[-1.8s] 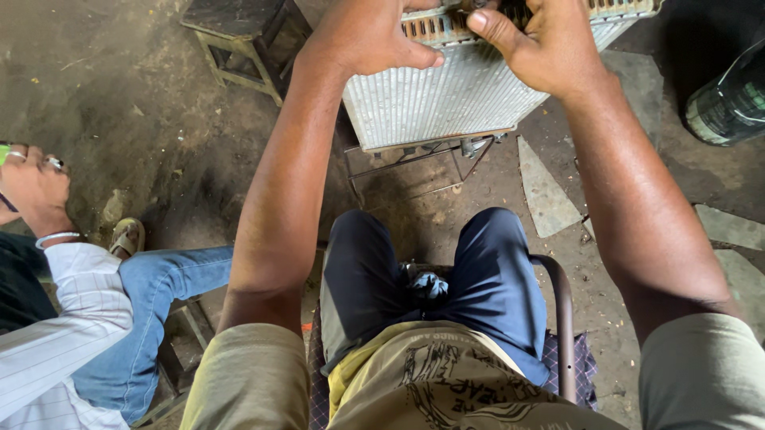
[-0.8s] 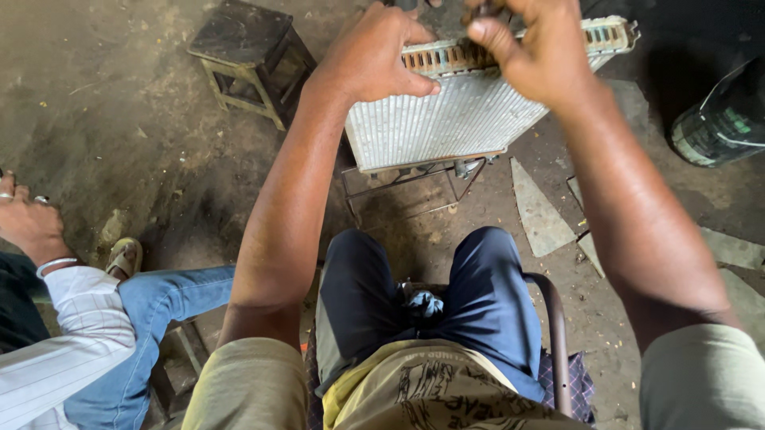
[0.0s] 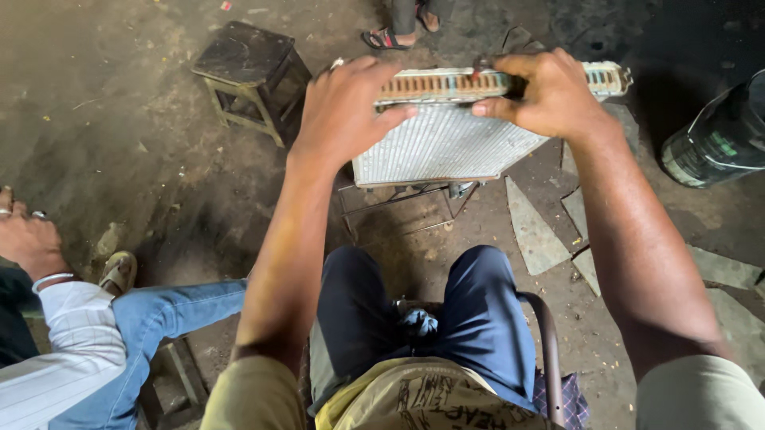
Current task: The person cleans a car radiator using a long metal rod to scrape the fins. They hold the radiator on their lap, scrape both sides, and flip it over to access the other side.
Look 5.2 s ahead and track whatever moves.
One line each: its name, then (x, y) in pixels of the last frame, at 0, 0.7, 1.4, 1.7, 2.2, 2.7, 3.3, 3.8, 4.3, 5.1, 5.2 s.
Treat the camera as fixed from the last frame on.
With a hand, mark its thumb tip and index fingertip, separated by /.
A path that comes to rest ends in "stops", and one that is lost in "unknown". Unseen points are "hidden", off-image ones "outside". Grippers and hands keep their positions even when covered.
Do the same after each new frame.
silver car radiator: (460, 123) (442, 129) (448, 133) (451, 133) stops
long metal rod with orange band: (479, 68) (471, 92) (475, 94) (474, 93) (472, 92) (472, 93) (467, 95) stops
left hand: (414, 121)/(403, 67) (389, 137)/(333, 80) (390, 138)/(360, 116) (390, 137)/(365, 120) (386, 133)/(368, 118) (387, 136)/(377, 119) (381, 140)/(389, 121) (366, 151)/(397, 120) (364, 152)/(404, 116) (389, 150)/(409, 120) (401, 155)/(408, 127)
right hand: (472, 121)/(488, 70) (460, 132)/(470, 103) (464, 132)/(476, 105) (463, 131)/(476, 104) (462, 130)/(472, 102) (462, 131)/(473, 106) (458, 133)/(470, 107) (457, 133)/(469, 107) (458, 135)/(467, 107) stops

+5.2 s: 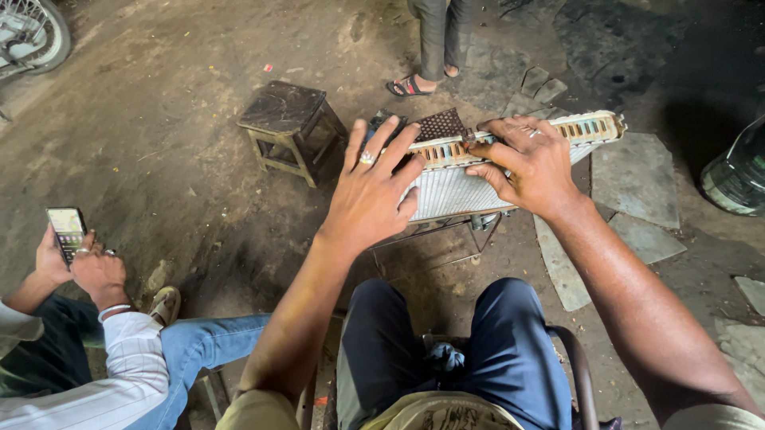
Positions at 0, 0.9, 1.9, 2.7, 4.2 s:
long metal rod with orange band: (469, 137) (467, 141) (464, 145) (460, 147) (448, 139)
left hand: (411, 193)/(416, 167) (417, 185)/(430, 162) (409, 188)/(443, 159) (403, 187)/(452, 158) (414, 174)/(439, 144)
right hand: (469, 175)/(476, 150) (467, 176)/(474, 151) (465, 178)/(471, 153) (462, 177)/(469, 153) (496, 174)/(526, 127)

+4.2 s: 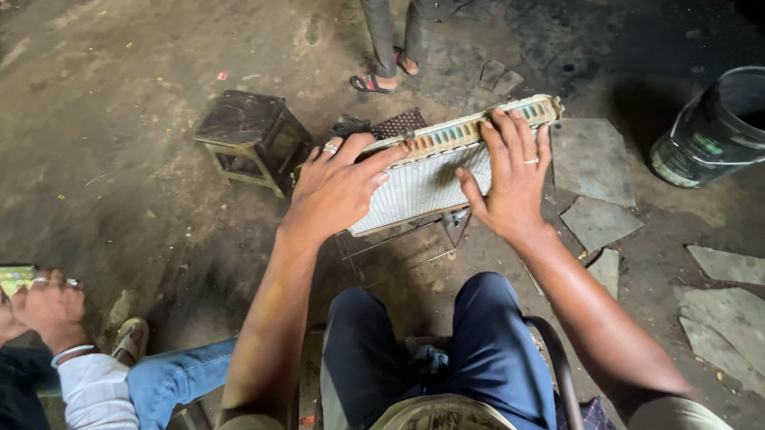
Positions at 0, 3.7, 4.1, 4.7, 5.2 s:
long metal rod with orange band: (410, 142) (431, 105) (439, 100) (460, 63) (469, 80)
left hand: (379, 181)/(401, 148) (400, 156)/(421, 128) (401, 157)/(422, 130) (400, 165)/(422, 135) (393, 186)/(417, 155)
right hand: (461, 172)/(486, 125) (422, 109)/(422, 100) (449, 83)/(456, 58) (441, 93)/(442, 86) (427, 150)/(432, 143)

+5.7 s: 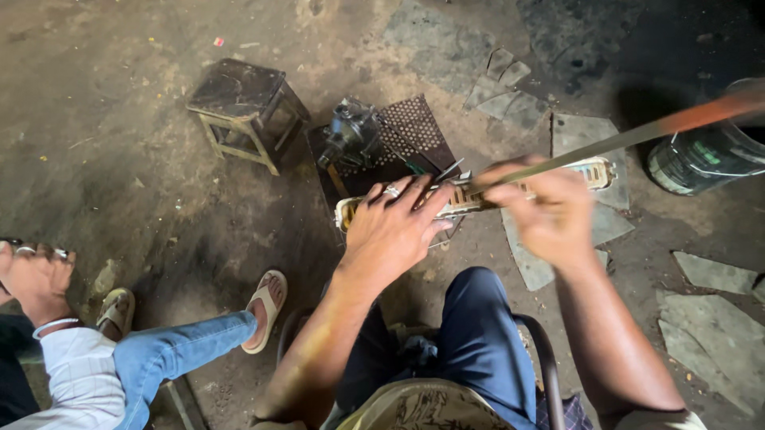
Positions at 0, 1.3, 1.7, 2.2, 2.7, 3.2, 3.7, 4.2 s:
silver car radiator: (472, 198) (490, 211) (492, 209) (493, 211) (483, 198) (480, 197) stops
long metal rod with orange band: (622, 141) (651, 251) (655, 270) (636, 272) (640, 258) (634, 260) (634, 260) (641, 203)
left hand: (447, 228)/(445, 187) (470, 241)/(473, 198) (472, 245)/(475, 202) (472, 244)/(476, 203) (457, 231)/(458, 186) (452, 230)/(452, 186) (455, 230)/(455, 186) (453, 231)/(452, 192)
right hand: (492, 188)/(487, 182) (700, 246)/(662, 269) (738, 276)/(705, 275) (593, 236)/(577, 243) (687, 250)/(657, 257) (648, 241)/(615, 255) (636, 231)/(610, 249) (553, 182)/(539, 209)

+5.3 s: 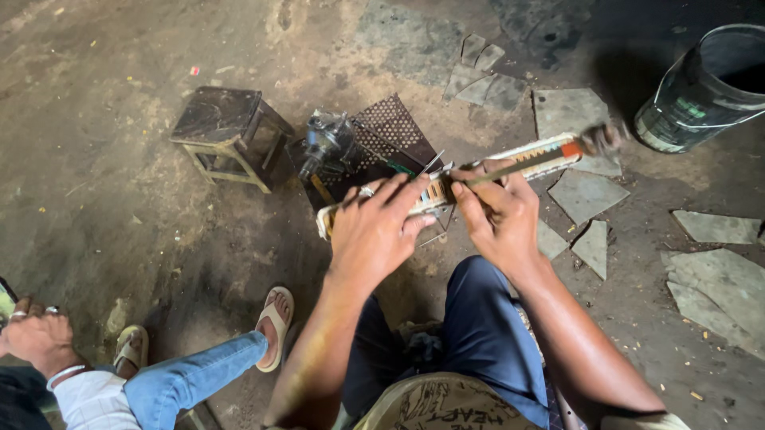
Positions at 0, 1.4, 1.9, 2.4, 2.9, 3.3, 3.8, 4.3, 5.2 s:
silver car radiator: (452, 189) (424, 182) (425, 183) (428, 182) stops
long metal rod with orange band: (532, 161) (431, 154) (445, 146) (441, 141) (443, 142) (441, 147) (442, 148) (476, 140) (483, 133)
left hand: (431, 220)/(424, 175) (403, 218)/(392, 173) (404, 215)/(388, 167) (402, 210)/(388, 164) (404, 213)/(392, 168) (403, 211)/(390, 166) (406, 211)/(392, 165) (405, 213)/(392, 167) (408, 214)/(396, 169)
right hand: (457, 187)/(458, 171) (418, 163)/(413, 150) (437, 145)/(427, 107) (431, 145)/(422, 119) (443, 130)/(435, 99) (435, 137)/(429, 102) (430, 141)/(423, 106) (499, 118)/(507, 57) (506, 113)/(518, 50)

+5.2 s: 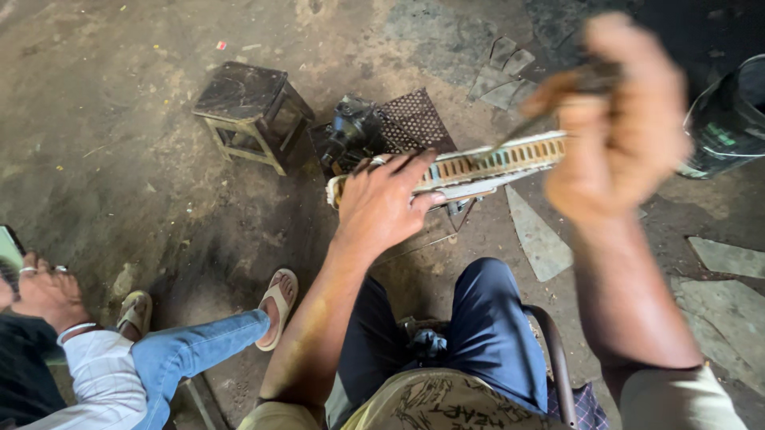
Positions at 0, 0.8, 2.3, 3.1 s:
long metal rod with orange band: (544, 116) (511, 133) (498, 142) (614, 86)
right hand: (571, 97)/(593, 35) (501, 135)/(524, 77) (487, 140)/(494, 102) (594, 101)/(598, 72)

